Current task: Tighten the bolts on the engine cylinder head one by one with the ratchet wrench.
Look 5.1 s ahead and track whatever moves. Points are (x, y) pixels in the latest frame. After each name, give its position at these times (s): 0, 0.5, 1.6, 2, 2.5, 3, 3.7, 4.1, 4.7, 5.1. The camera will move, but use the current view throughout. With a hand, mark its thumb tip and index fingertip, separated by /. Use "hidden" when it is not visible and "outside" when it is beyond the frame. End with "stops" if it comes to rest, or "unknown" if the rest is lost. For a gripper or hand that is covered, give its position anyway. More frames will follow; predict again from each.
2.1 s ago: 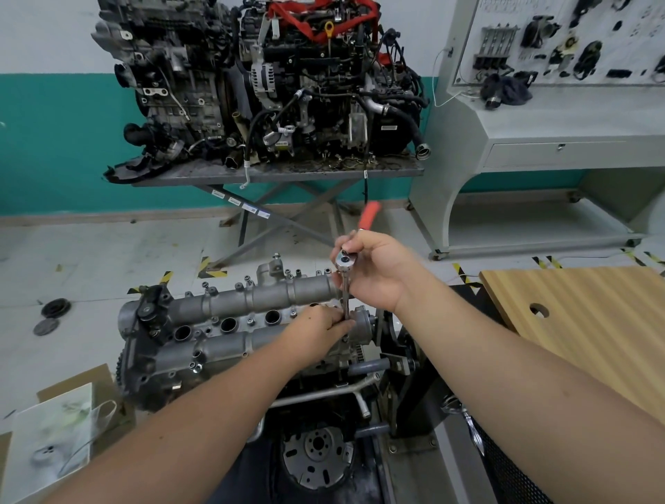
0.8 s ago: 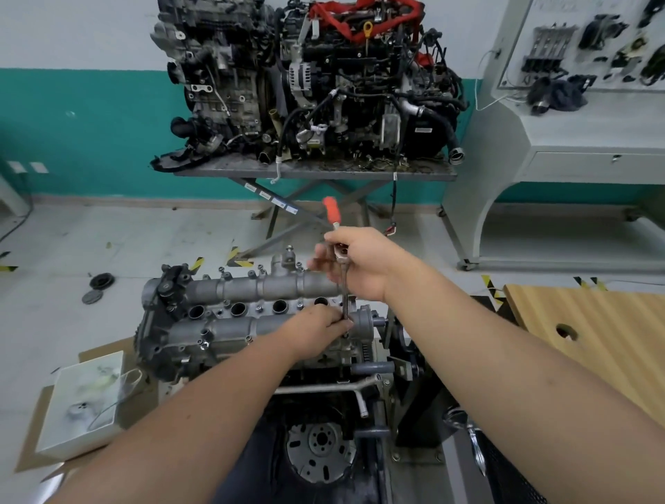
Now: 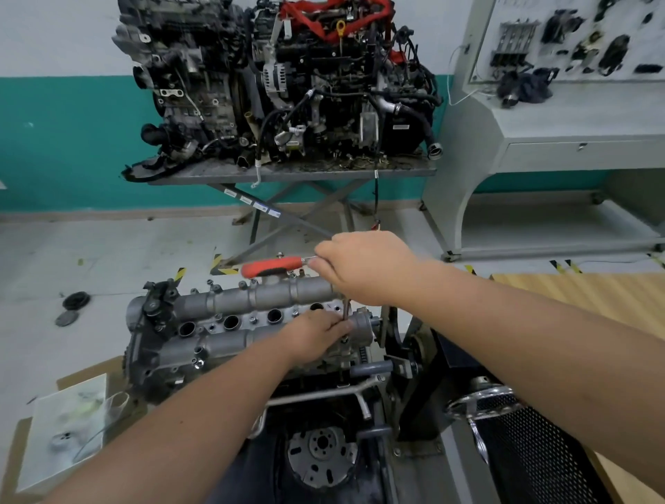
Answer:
red-handled ratchet wrench with extension bar: (301, 262) (362, 230) (360, 290) (314, 239) (361, 283) (301, 261) (338, 284) (306, 280) (386, 256) (342, 286)
right hand: (306, 256)/(331, 267) (333, 243)/(340, 249) (331, 257)/(324, 244) (323, 243)/(333, 262) (332, 249)/(322, 237) (307, 254)/(320, 254) (336, 263)/(323, 247) (311, 275)/(313, 256) (336, 240)/(343, 244) (333, 260)/(327, 257)

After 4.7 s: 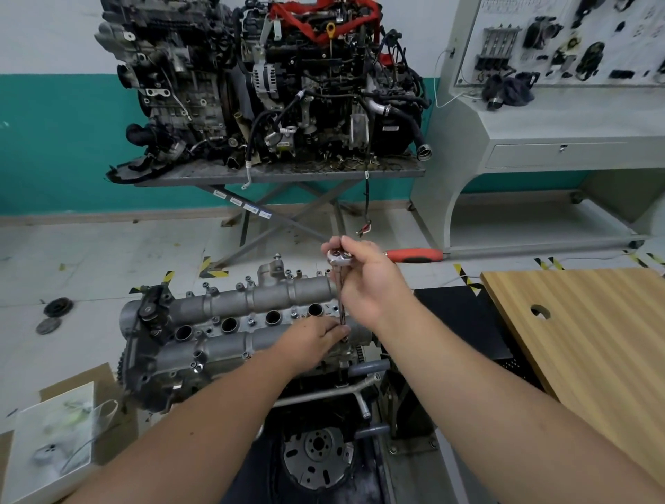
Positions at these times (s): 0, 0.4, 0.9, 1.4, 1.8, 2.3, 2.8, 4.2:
red-handled ratchet wrench with extension bar: (387, 256) (342, 286) (323, 284) (311, 239) (387, 252) (305, 276) (311, 241) (301, 262)
right hand: (338, 241)/(345, 245) (335, 261)/(329, 257) (327, 281)/(311, 236) (325, 243)/(329, 263) (344, 238)/(348, 243) (320, 264)/(330, 255) (319, 245)/(326, 265) (310, 255)/(331, 267)

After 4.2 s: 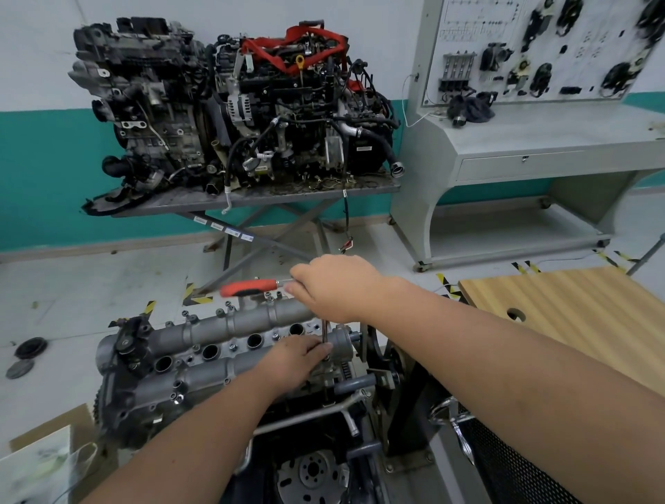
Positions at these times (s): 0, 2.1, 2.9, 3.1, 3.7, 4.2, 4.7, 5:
red-handled ratchet wrench with extension bar: (277, 284) (340, 302) (283, 301) (280, 265) (366, 291) (323, 302) (314, 252) (363, 274)
left hand: (329, 343)/(315, 363) (328, 304)/(345, 259) (309, 267)/(333, 271) (312, 270)/(322, 282) (367, 285)/(340, 291) (346, 273)/(339, 281) (326, 276)/(332, 289) (363, 274)/(339, 278)
right hand: (283, 277)/(305, 287) (320, 286)/(303, 280) (313, 339)/(318, 351) (303, 349)/(297, 346) (313, 345)/(319, 344) (310, 345)/(308, 345) (307, 346)/(304, 329) (310, 346)/(313, 357)

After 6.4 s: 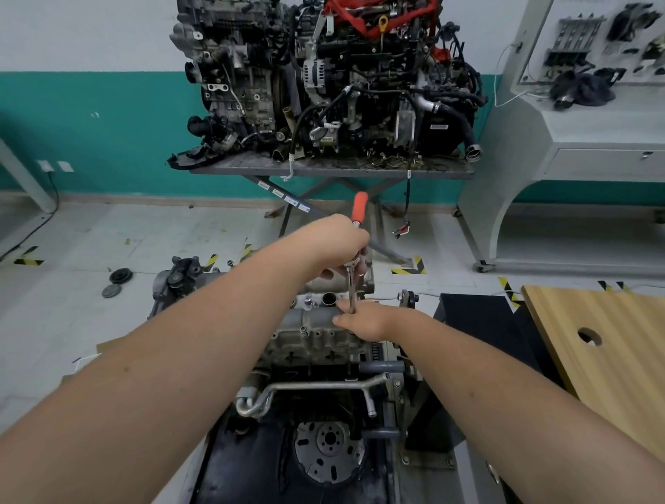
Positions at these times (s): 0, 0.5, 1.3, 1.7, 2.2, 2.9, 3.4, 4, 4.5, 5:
red-handled ratchet wrench with extension bar: (357, 221) (380, 279) (357, 224) (394, 259) (314, 238) (362, 230) (404, 275) (308, 247) (306, 250) (311, 248)
left hand: (361, 238)/(366, 251) (399, 265)/(368, 263) (366, 240)/(371, 254) (384, 250)/(370, 256) (340, 227)/(366, 241) (377, 247)/(370, 253) (394, 268)/(375, 267) (341, 228)/(362, 239) (344, 232)/(358, 244) (348, 223)/(371, 246)
right hand: (333, 316)/(337, 300) (336, 311)/(335, 304) (333, 316)/(335, 298) (334, 318)/(332, 323) (333, 319)/(334, 331) (331, 316)/(334, 301) (326, 314)/(326, 314) (328, 315)/(336, 325) (324, 311)/(330, 325) (329, 314)/(331, 329)

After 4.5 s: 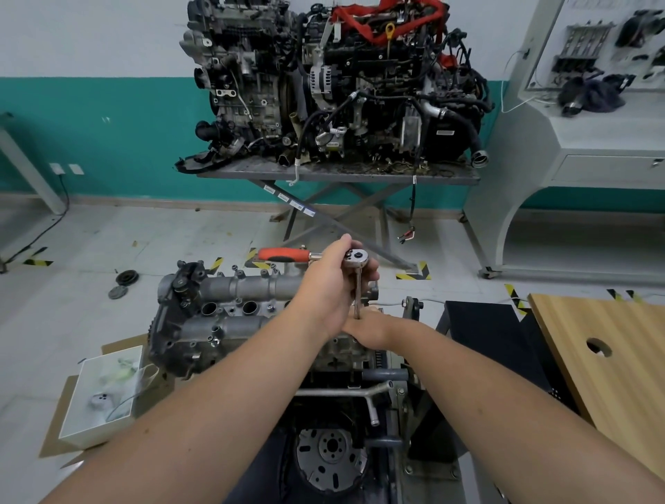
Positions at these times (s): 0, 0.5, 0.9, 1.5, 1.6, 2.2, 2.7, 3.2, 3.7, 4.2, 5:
red-handled ratchet wrench with extension bar: (310, 257) (315, 255) (395, 289) (410, 270) (408, 270) (344, 230) (362, 232) (359, 230) (397, 250) (370, 290) (390, 245)
left hand: (349, 239)/(363, 251) (352, 231)/(376, 254) (372, 267)/(375, 268) (402, 277)/(387, 287) (402, 279)/(384, 288) (354, 246)/(362, 239) (369, 257)/(376, 243) (364, 259)/(370, 255) (387, 259)/(386, 271) (397, 272)/(382, 252) (381, 249)/(369, 261)
right hand: (328, 318)/(333, 332) (332, 321)/(335, 336) (339, 314)/(331, 320) (333, 323)/(338, 314) (333, 323)/(338, 314) (332, 321)/(333, 323) (332, 322)/(348, 326) (332, 322)/(335, 329) (334, 319)/(331, 312) (338, 320)/(332, 311) (332, 317)/(335, 305)

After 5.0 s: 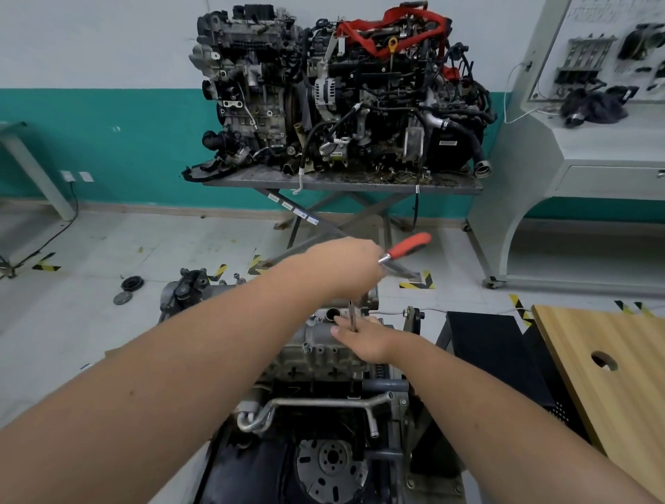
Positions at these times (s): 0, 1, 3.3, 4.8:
red-handled ratchet wrench with extension bar: (390, 256) (366, 245) (338, 246) (360, 246)
left hand: (380, 260)/(368, 271) (372, 267)/(375, 283) (359, 250)/(368, 264) (364, 271)/(366, 282)

